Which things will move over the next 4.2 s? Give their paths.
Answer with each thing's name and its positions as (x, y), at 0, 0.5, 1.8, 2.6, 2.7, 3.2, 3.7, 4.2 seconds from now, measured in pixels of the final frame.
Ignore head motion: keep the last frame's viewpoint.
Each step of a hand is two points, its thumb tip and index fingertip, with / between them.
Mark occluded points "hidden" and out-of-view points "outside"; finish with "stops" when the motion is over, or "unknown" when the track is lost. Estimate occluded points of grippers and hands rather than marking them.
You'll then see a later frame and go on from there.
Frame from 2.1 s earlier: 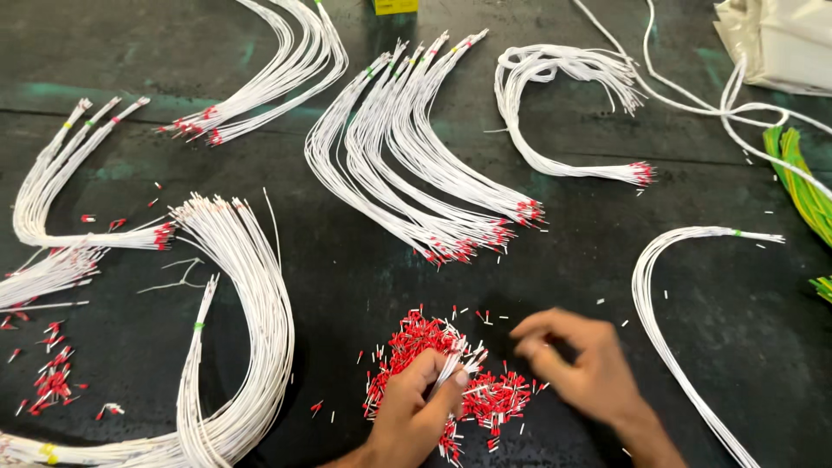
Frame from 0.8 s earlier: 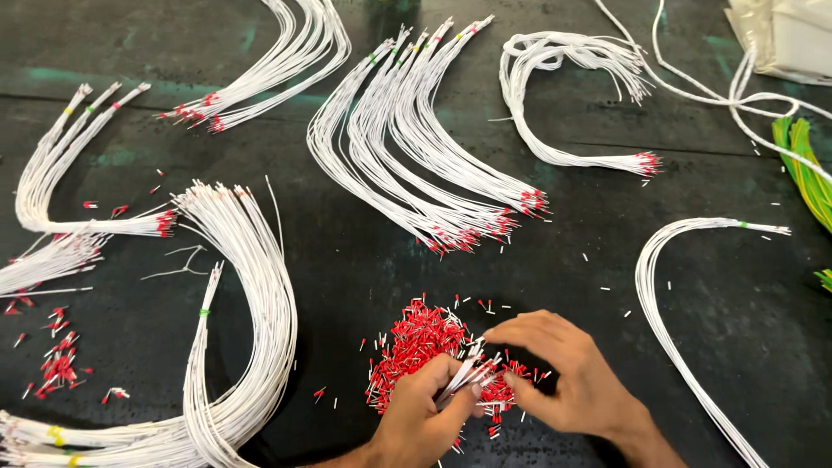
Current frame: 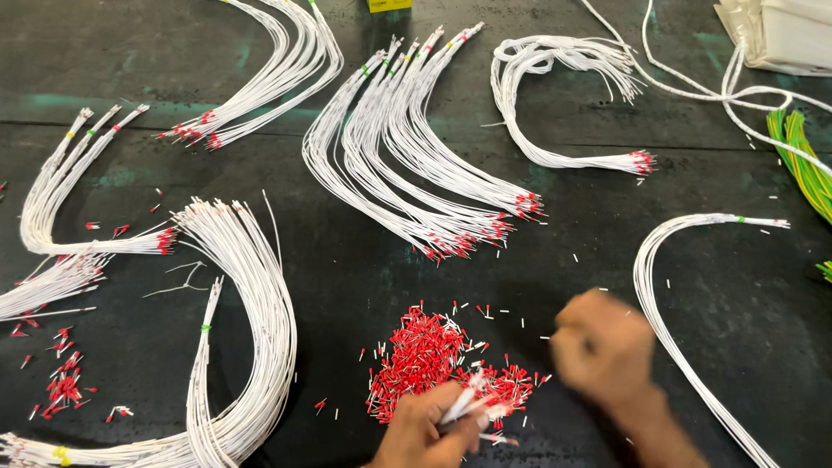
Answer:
white wire bundle with green tape: (462, 403) (461, 376) (489, 400) (485, 399) (486, 399) (488, 407) (486, 405) (495, 428)
left hand: (478, 415)/(474, 424) (475, 395)/(474, 399) (479, 413)/(494, 408) (473, 412)/(488, 405) (473, 413)/(488, 409) (477, 415)/(492, 414) (477, 413)/(489, 412) (483, 437)/(500, 429)
right hand: (558, 328)/(554, 323) (508, 384)/(489, 352) (515, 391)/(518, 382) (502, 399)/(499, 386) (504, 402)/(497, 390) (521, 386)/(522, 380) (514, 402)/(493, 376) (542, 368)/(539, 368)

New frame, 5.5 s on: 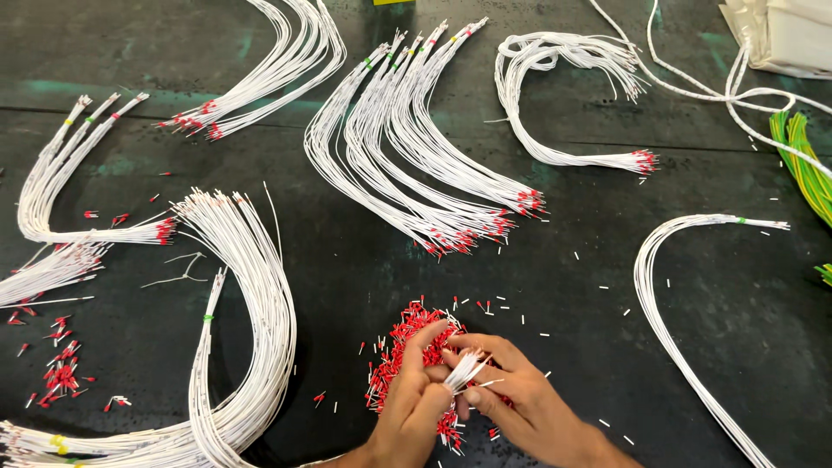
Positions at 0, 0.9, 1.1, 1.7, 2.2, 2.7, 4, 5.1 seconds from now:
white wire bundle with green tape: (462, 373) (461, 355) (458, 358) (466, 341) (405, 268) (402, 263) (445, 338) (449, 344)
pile of red ferrules: (426, 354) (426, 354) (426, 354) (426, 354) (439, 362) (450, 363) (476, 358) (476, 358)
left hand: (440, 390)/(442, 327) (443, 375)/(457, 373) (445, 380)/(455, 373) (453, 362)/(466, 355) (403, 291)/(412, 295) (401, 286)/(407, 290) (443, 365)/(449, 353) (448, 369)/(456, 357)
right hand: (471, 392)/(448, 373) (490, 386)/(482, 372) (495, 378)/(485, 364) (486, 383)/(479, 361) outside/(396, 461) (405, 404)/(393, 373) (489, 346)/(490, 330) (529, 309)/(520, 293)

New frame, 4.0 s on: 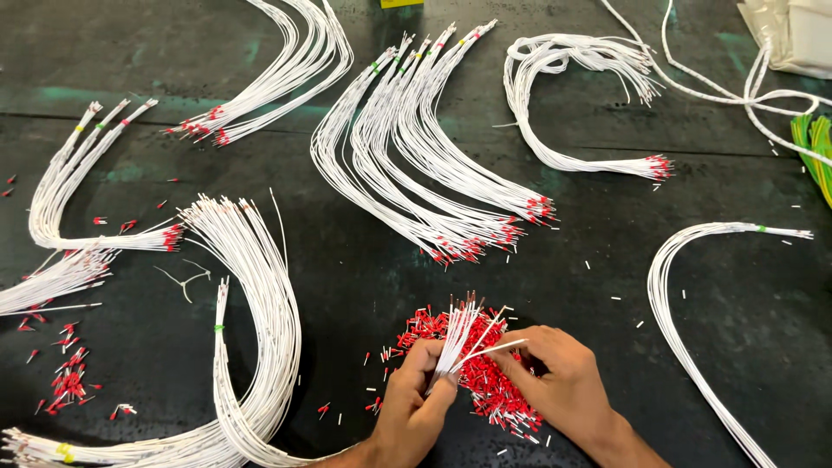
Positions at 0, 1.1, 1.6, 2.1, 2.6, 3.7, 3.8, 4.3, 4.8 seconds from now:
white wire bundle with green tape: (452, 348) (457, 354) (453, 350) (452, 351) (451, 347) (447, 332) stops
left hand: (450, 376)/(457, 363) (456, 379)/(464, 368) (454, 374)/(459, 367) (457, 372)/(457, 369) (457, 366)/(455, 367) (452, 354)/(455, 359) stops
right hand: (498, 357)/(499, 340) (539, 320)/(529, 303) (525, 331)/(516, 306) (502, 369)/(498, 350) (529, 355)/(536, 350) (544, 329)/(535, 312) (541, 330)/(533, 314) (546, 334)/(539, 324) (547, 329)/(538, 315)

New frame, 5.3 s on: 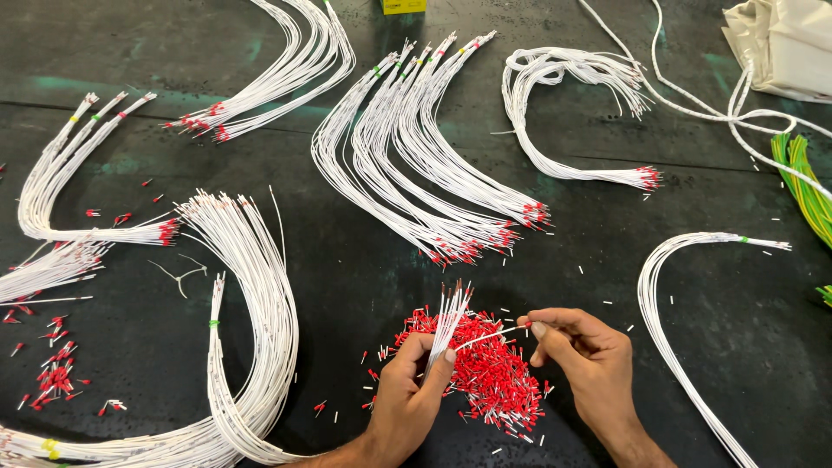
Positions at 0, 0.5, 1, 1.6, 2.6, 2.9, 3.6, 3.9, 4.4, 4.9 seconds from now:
white wire bundle with green tape: (445, 333) (446, 333) (453, 345) (450, 342) (454, 349) (453, 346) (452, 347) (452, 347) (452, 346) (442, 335)
left hand: (449, 355)/(451, 361) (450, 355)/(450, 362) (457, 365)/(456, 366) (442, 372)/(450, 352) (452, 375)/(456, 362) (452, 362)/(452, 366) (460, 366)/(453, 366) (459, 366)/(453, 365) (460, 363)/(453, 364) (446, 361)/(446, 349)
right hand: (542, 330)/(533, 317) (538, 334)/(527, 321) (528, 340)/(521, 336) (479, 384)/(479, 357) (524, 342)/(528, 320) (531, 342)/(530, 317) (543, 330)/(532, 310) (540, 334)/(529, 312) (530, 343)/(519, 322) (488, 378)/(491, 349)

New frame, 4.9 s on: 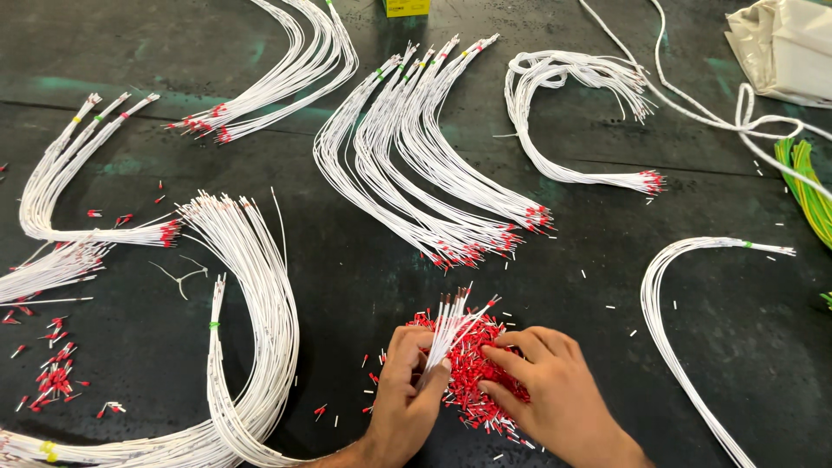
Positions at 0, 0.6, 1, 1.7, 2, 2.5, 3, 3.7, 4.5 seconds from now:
white wire bundle with green tape: (443, 338) (458, 347) (457, 347) (467, 357) (467, 357) (464, 354) stops
left hand: (446, 364)/(446, 352) (455, 365)/(456, 362) (458, 369)/(459, 355) (463, 376)/(464, 362) (463, 377)/(465, 361) (463, 374)/(464, 358) (454, 371)/(455, 357) (458, 373)/(461, 358) (468, 376)/(461, 365)
right hand: (489, 382)/(492, 353) (505, 366)/(495, 345) (515, 352)/(517, 327) (547, 327)/(540, 309) (546, 328)/(538, 311) (539, 334)/(531, 318) (495, 373)/(498, 345) (498, 369)/(500, 352) (493, 384)/(496, 369)

